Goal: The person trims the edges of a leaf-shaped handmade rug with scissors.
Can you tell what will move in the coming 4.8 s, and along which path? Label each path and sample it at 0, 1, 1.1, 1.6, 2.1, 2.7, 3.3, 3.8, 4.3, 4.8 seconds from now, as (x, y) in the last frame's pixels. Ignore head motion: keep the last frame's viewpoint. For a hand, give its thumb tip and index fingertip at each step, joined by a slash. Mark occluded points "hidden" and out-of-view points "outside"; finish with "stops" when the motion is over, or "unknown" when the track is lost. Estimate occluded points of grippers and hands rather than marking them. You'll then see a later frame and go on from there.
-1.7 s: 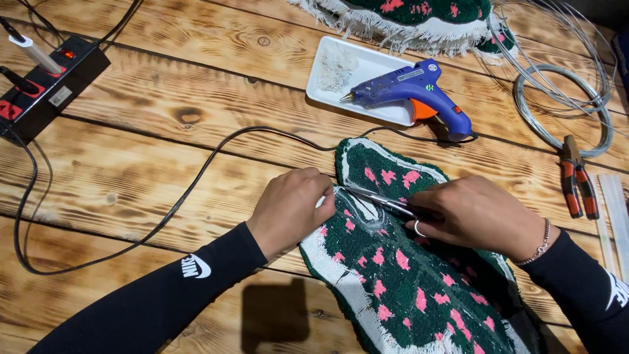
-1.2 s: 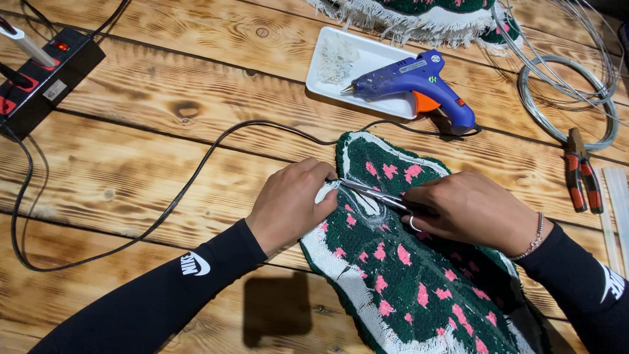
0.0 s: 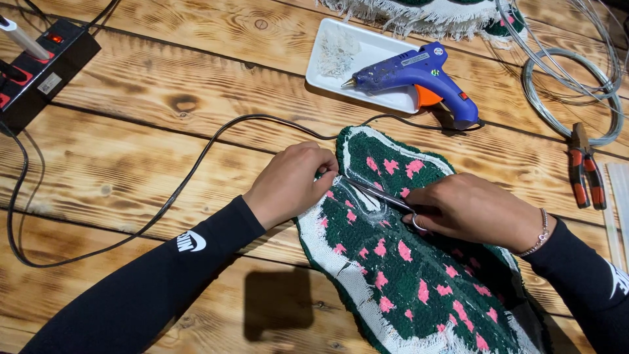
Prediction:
right hand: (410, 227)/(410, 209) (409, 228)/(410, 210) (408, 228)/(411, 210) (405, 230)/(412, 213) (406, 230)/(413, 214) (405, 232)/(424, 220) (401, 234)/(427, 225) (401, 236)/(409, 223) (398, 234)/(410, 222) (405, 239)/(425, 228)

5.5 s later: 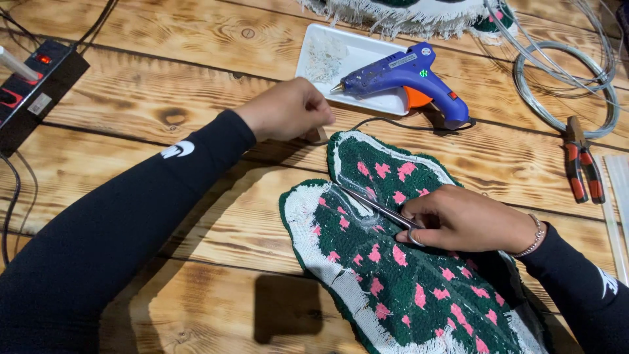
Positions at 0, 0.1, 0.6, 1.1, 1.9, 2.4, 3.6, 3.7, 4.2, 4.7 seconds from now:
left hand: (334, 119)/(326, 123) (328, 86)/(322, 91) (344, 113)/(332, 114) (332, 187)/(332, 184) (337, 186)/(330, 183) (325, 81)/(320, 83) (331, 178)/(323, 177) (332, 179)/(324, 176) (334, 181)/(324, 180) (331, 174)/(325, 175)
right hand: (397, 242)/(421, 234) (400, 242)/(418, 234) (399, 244)/(425, 231) (394, 245)/(415, 235) (398, 239)/(413, 230) (400, 242)/(428, 228) (396, 241)/(422, 227) (395, 239)/(422, 224) (397, 237)/(414, 221) (393, 241)/(409, 227)

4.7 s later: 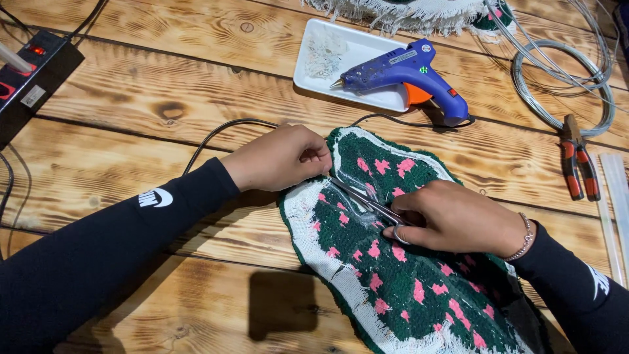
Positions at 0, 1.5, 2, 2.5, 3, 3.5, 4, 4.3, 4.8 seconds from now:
metal scissors: (374, 206) (363, 210) stops
left hand: (328, 170)/(322, 170) (321, 177)/(317, 175) (315, 171)/(310, 171) (319, 181)/(315, 178) (320, 177)/(316, 179) (317, 175)/(322, 174) (315, 175)/(321, 174) (320, 176)/(321, 176) (324, 175)/(316, 176)
right hand: (390, 238)/(406, 224) (378, 244)/(390, 229) (383, 245)/(389, 236) (378, 246)/(399, 226) (375, 246)/(396, 231) (369, 246)/(392, 234) stops

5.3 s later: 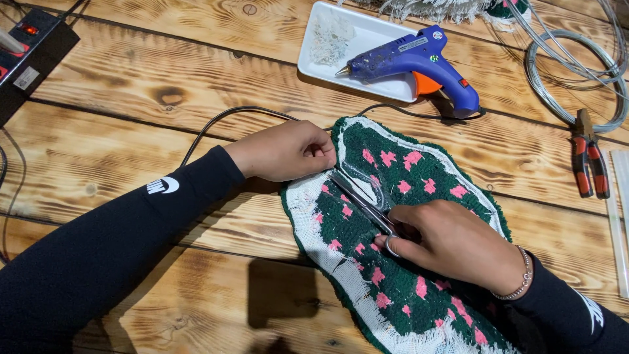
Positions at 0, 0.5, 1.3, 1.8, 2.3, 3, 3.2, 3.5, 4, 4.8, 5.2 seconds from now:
metal scissors: (370, 207) (371, 209) (371, 209) (372, 207) (370, 207) (367, 207) (369, 207) (371, 213) (374, 213) (422, 169) (434, 166)
left hand: (332, 165)/(326, 165) (328, 168)/(323, 169) (325, 170)/(323, 170) (329, 170)/(325, 166) (325, 175)/(326, 167) (328, 170)/(324, 167) (327, 171)/(323, 166) (326, 161)/(325, 160) (325, 46)/(306, 52) (307, 185)/(308, 176) (324, 210)/(327, 197)
right hand: (380, 245)/(397, 231) (381, 246)/(393, 227) (384, 247)/(395, 228) (382, 247)/(396, 231) (381, 245)/(392, 228) (383, 246)/(392, 235) (382, 242)/(392, 232) (379, 249)/(394, 234) (379, 251)/(396, 240) (433, 201)/(422, 200) (435, 200)/(428, 197)

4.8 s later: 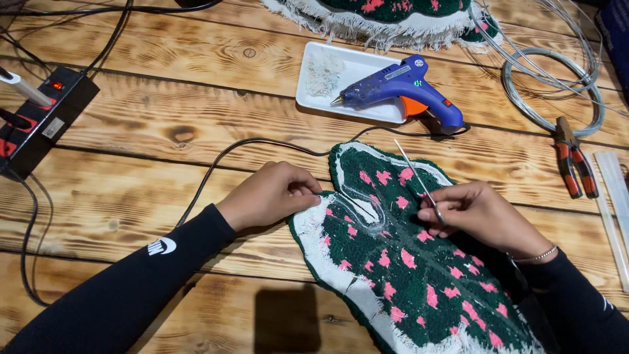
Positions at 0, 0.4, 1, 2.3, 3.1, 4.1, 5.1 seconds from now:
metal scissors: (420, 181) (430, 177) (389, 226) (378, 237) (382, 236) (381, 235) (374, 242)
left hand: (316, 203)/(315, 195) (333, 225)/(335, 213) (335, 214)/(332, 210) (333, 211)/(328, 214) stops
right hand: (433, 210)/(422, 210) (434, 208)/(427, 207) (397, 271)/(404, 262) (399, 275)/(401, 267) (406, 269)/(414, 264) (407, 269)/(416, 268) (388, 275)/(408, 277)

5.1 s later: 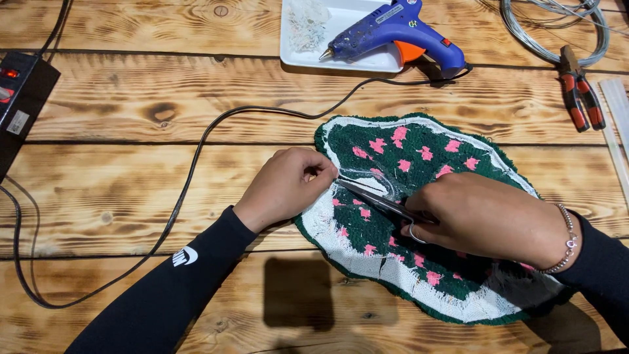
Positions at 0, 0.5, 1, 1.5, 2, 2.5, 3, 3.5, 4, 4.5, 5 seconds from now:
metal scissors: (384, 204) (385, 204) (385, 204) (387, 203) (389, 202) (387, 198) (383, 207) (376, 209) stops
left hand: (335, 175)/(329, 178) (336, 177)/(331, 178) (335, 172)/(328, 173) (308, 36)/(298, 43) (301, 34)/(295, 36) (302, 37)/(285, 45) (328, 185)/(321, 182) (320, 188)/(318, 184) (320, 190)/(314, 188) (317, 190)/(316, 186) (317, 188)/(316, 183)
right hand: (403, 236)/(423, 235) (406, 237)/(415, 228) (407, 247)/(421, 226) (406, 245)/(444, 232) (406, 241)/(438, 228) (403, 237)/(439, 233) (405, 246)/(430, 234) (400, 246)/(421, 236) (389, 249)/(416, 234) (388, 246)/(409, 233) (393, 245)/(406, 232)

